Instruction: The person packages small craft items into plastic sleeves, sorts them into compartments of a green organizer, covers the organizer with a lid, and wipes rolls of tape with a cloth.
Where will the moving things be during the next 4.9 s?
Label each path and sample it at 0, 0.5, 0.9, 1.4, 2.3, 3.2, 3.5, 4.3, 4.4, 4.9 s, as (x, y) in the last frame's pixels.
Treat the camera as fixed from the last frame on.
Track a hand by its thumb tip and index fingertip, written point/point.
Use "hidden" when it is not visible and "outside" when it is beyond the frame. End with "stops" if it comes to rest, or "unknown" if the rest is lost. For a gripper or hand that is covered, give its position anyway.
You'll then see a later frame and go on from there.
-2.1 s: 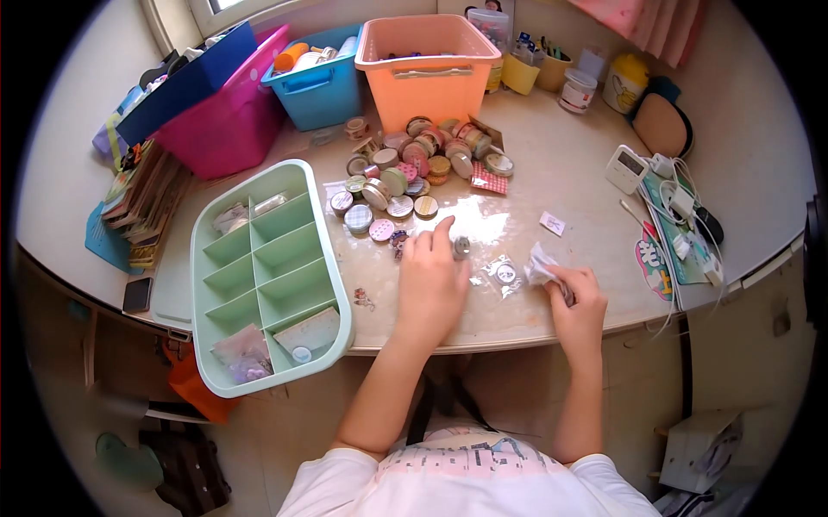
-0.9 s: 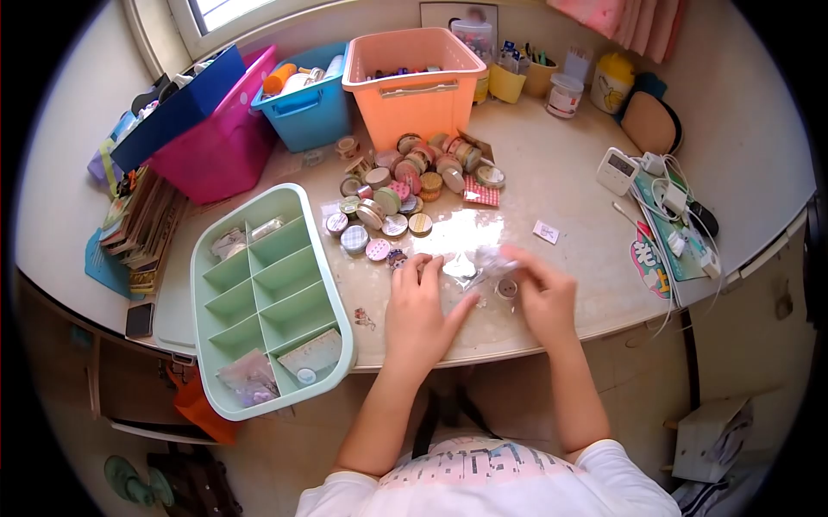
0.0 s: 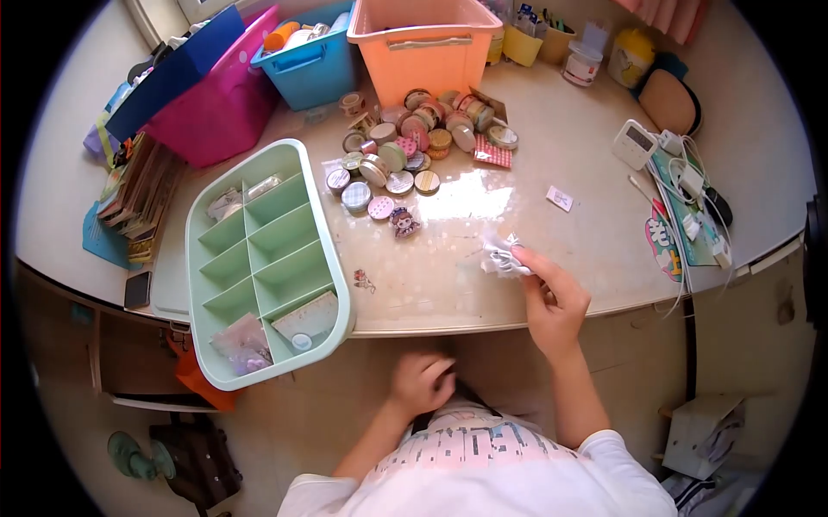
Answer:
white cloth: (505, 256) (514, 255) (517, 259) (513, 237) (530, 230) (491, 262) (548, 237) (551, 249) (539, 257) (537, 259)
clear sleeve with blue tape roll: (457, 257) (457, 257) (457, 257) (457, 257) (457, 257) (455, 275) (463, 278) (318, 336) stops
left hand: (450, 374)/(450, 353) (431, 411)/(433, 396) (442, 381)/(443, 370) (454, 289)/(425, 219) (458, 276)/(432, 242) (464, 307)/(441, 244) (478, 289)/(461, 255) (253, 313)/(250, 298) (363, 329)/(372, 323) (517, 305)/(502, 237)
right hand: (532, 267)/(524, 246) (527, 262)/(526, 245) (529, 261)/(527, 244) (521, 253)/(518, 234) (538, 241)/(533, 226) (494, 295)/(473, 277) (565, 240)/(560, 227) (578, 242)/(571, 228) (565, 256)/(553, 238) (531, 291)/(521, 277)

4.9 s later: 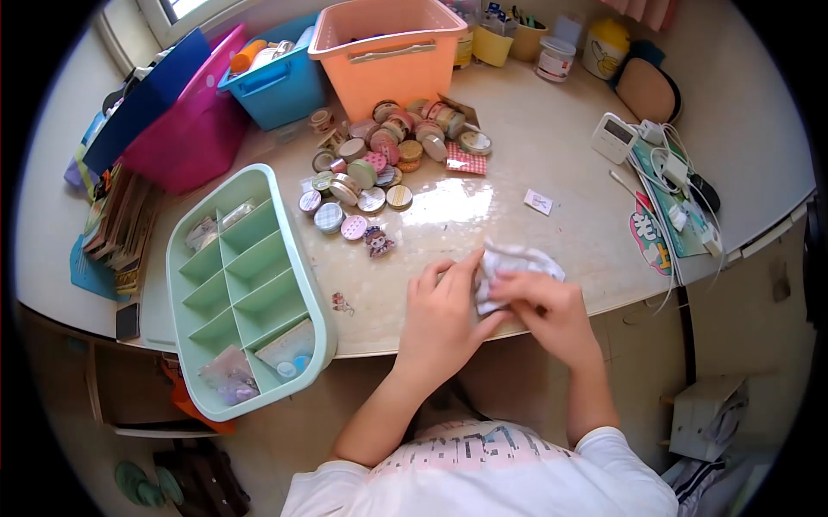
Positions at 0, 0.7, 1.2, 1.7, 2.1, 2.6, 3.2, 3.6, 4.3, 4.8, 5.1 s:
white cloth: (515, 271) (518, 282) (559, 253) (479, 296) (492, 283) (530, 246) (539, 253) stops
clear sleeve with white tape roll: (494, 276) (485, 288) (497, 269) (472, 282) (452, 293) (470, 302) (323, 329) (308, 354) stops
red checkered packet: (466, 160) (466, 160) (466, 160) (466, 160) (466, 160) (466, 160) (466, 160) (466, 160) (465, 163) (470, 229) (458, 256)
left hand: (499, 317)/(479, 250) (495, 319)/(474, 254) (504, 294)/(491, 261) (463, 342)/(439, 270) (463, 335)/(433, 263) (461, 324)/(450, 288) (359, 438)/(352, 438) (333, 390)/(335, 386) (435, 255)/(423, 226) (450, 253)/(428, 208) (461, 281)/(443, 220)
right hand: (512, 302)/(501, 289) (521, 311)/(500, 297) (561, 272)/(554, 253) (475, 333)/(455, 316) (483, 322)/(462, 302) (525, 272)/(516, 249) (326, 341)/(321, 315) (383, 272)/(380, 251) (483, 176)/(481, 156) (482, 207)/(481, 204) (515, 239)/(511, 214)

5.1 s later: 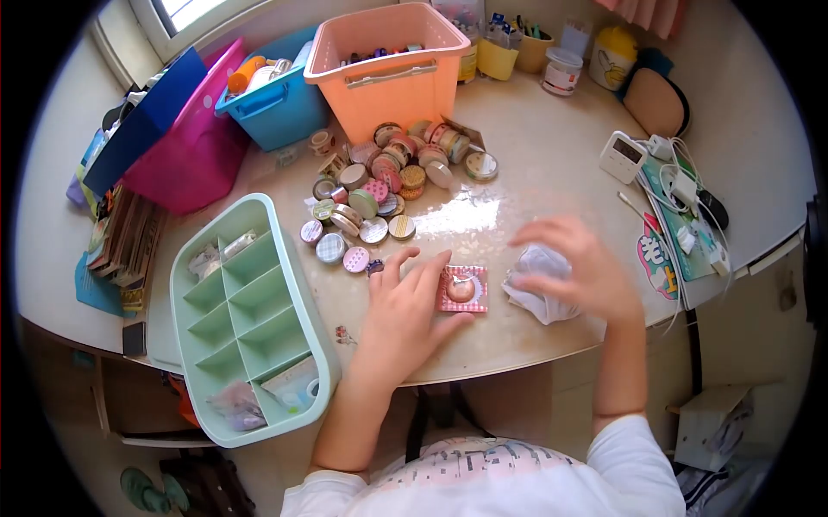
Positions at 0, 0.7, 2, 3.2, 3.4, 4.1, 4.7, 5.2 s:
white cloth: (541, 284) (503, 285) (551, 296) (498, 289) (541, 281) (517, 282) stops
red checkered packet: (462, 290) (473, 306) (479, 295) (447, 304) (450, 303) (289, 406) (306, 405) (305, 406)
left hand: (464, 316)/(446, 255) (462, 330)/(448, 256) (453, 310)/(465, 287) (432, 338)/(422, 288) (448, 333)/(427, 279) (250, 430)/(232, 422) (298, 413)/(284, 407) (302, 427)/(297, 408)
right hand: (520, 275)/(516, 249) (489, 315)/(477, 295) (558, 305)/(553, 287) (515, 311)/(493, 293) (487, 308)/(473, 278) (292, 398)/(288, 391) (305, 354)/(294, 342) (319, 354)/(310, 347)

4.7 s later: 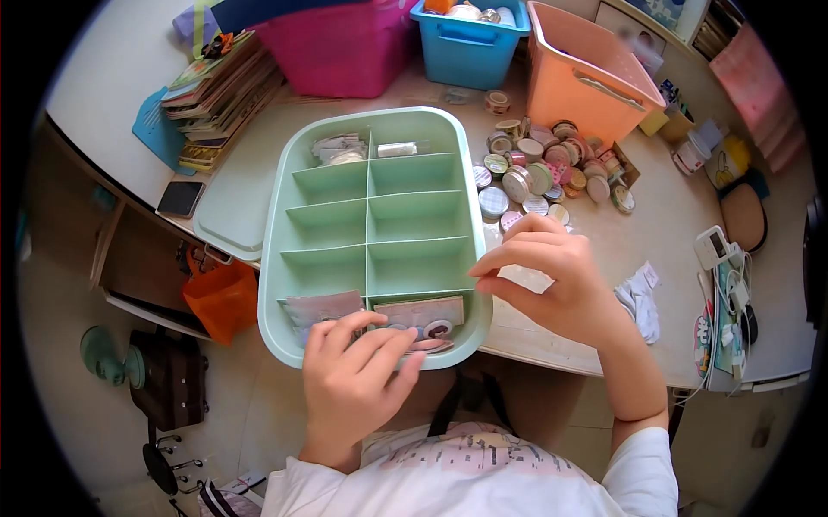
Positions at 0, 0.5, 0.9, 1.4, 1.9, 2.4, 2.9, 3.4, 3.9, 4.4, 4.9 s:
clear sleeve with teal tape roll: (457, 96) (457, 96) (457, 96) (457, 96) (457, 96) (457, 96) (456, 98) (595, 216) (556, 299) (446, 324) (446, 324)
left hand: (420, 353)/(405, 342) (421, 370)/(424, 348) (432, 360)/(430, 339) (568, 389)/(599, 377) (573, 319)/(583, 279) (574, 325)/(578, 291) (570, 322)/(575, 293) (574, 330)/(585, 303) (465, 383)/(470, 373) (437, 365)/(414, 336) (474, 373)/(457, 342)
right hand: (482, 293)/(483, 276) (496, 298)/(495, 288) (496, 290)/(497, 283) (581, 173)/(577, 161) (558, 168)/(549, 149) (533, 155)/(519, 139) (468, 112)/(452, 87) (597, 233)/(596, 195) (553, 321)/(547, 271) (476, 315)/(471, 306) (665, 265)/(669, 247)

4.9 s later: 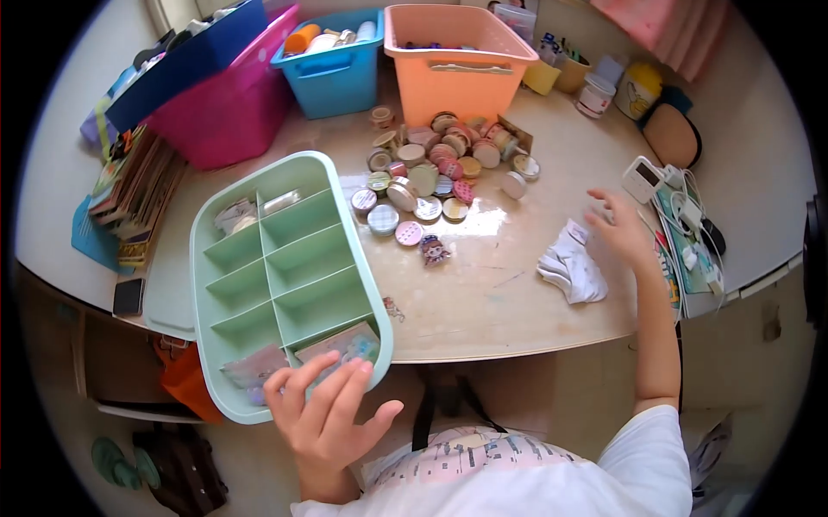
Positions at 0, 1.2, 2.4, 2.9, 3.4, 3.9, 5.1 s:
white cloth: (572, 266) (572, 266) (572, 266) (572, 266) (572, 266) (572, 266) (511, 299)
cartoon figure charm: (433, 251) (304, 169) (312, 182) stops
illustrated card packet: (514, 134) (514, 134) (514, 134) (514, 134) (527, 123) hidden (521, 328)
pale washi tape roll: (514, 185) hidden (516, 196) (504, 205) stops
left hand: (395, 391)/(363, 367) (271, 408)/(230, 362) (495, 304)/(490, 247) (489, 216)/(463, 160) (530, 232)/(530, 214) (536, 215)/(531, 163) (517, 345)/(504, 256)
right hand: (590, 216)/(591, 196) (307, 161)/(302, 157) (529, 217)/(526, 203) (514, 220)/(508, 201) (529, 142)/(539, 114) (584, 167)/(585, 158) (525, 316)/(510, 292)

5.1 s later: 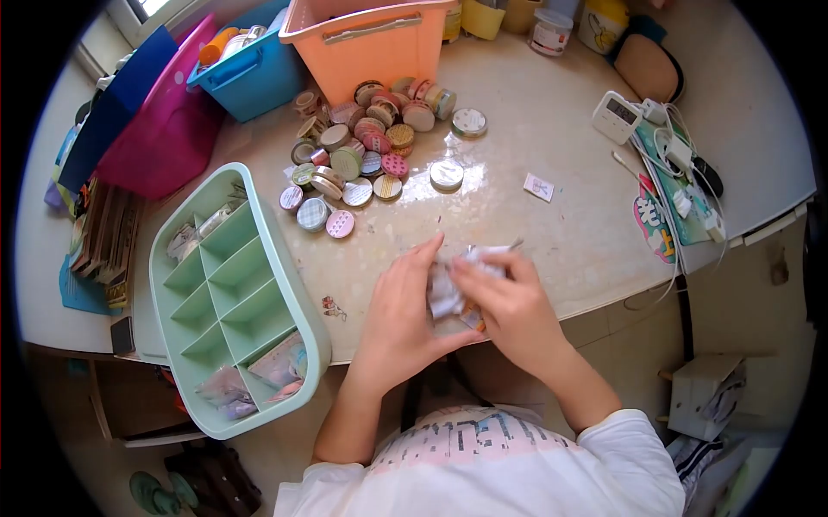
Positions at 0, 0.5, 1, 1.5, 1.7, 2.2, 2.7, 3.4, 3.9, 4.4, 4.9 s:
white cloth: (459, 280) (497, 297) (487, 258) (538, 271) (525, 271) (507, 266) (444, 288) (512, 260) (457, 285) (352, 330) (352, 330)
illustrated card packet: (474, 314) (464, 286) (470, 295) (474, 289) (470, 287) (456, 277) (452, 266) (460, 277) (295, 298) (235, 350) (232, 347)
left hand: (474, 332)/(439, 234) (470, 335)/(446, 237) (476, 338)/(442, 239) (479, 330)/(456, 271) (470, 321)/(440, 270) (428, 321)/(441, 298) (433, 323)/(381, 256) (461, 303)/(426, 266) (296, 395)/(242, 383) (303, 397)/(254, 380) (314, 401)/(260, 372)
right hand: (480, 298)/(455, 274) (508, 316)/(486, 296) (504, 274)/(487, 248) (561, 284)/(555, 266) (550, 282)/(550, 259) (523, 281)/(523, 257) (450, 318)/(426, 294) (509, 266)/(479, 239) (319, 270)/(281, 237) (239, 337)/(220, 329) (243, 338)/(215, 332)

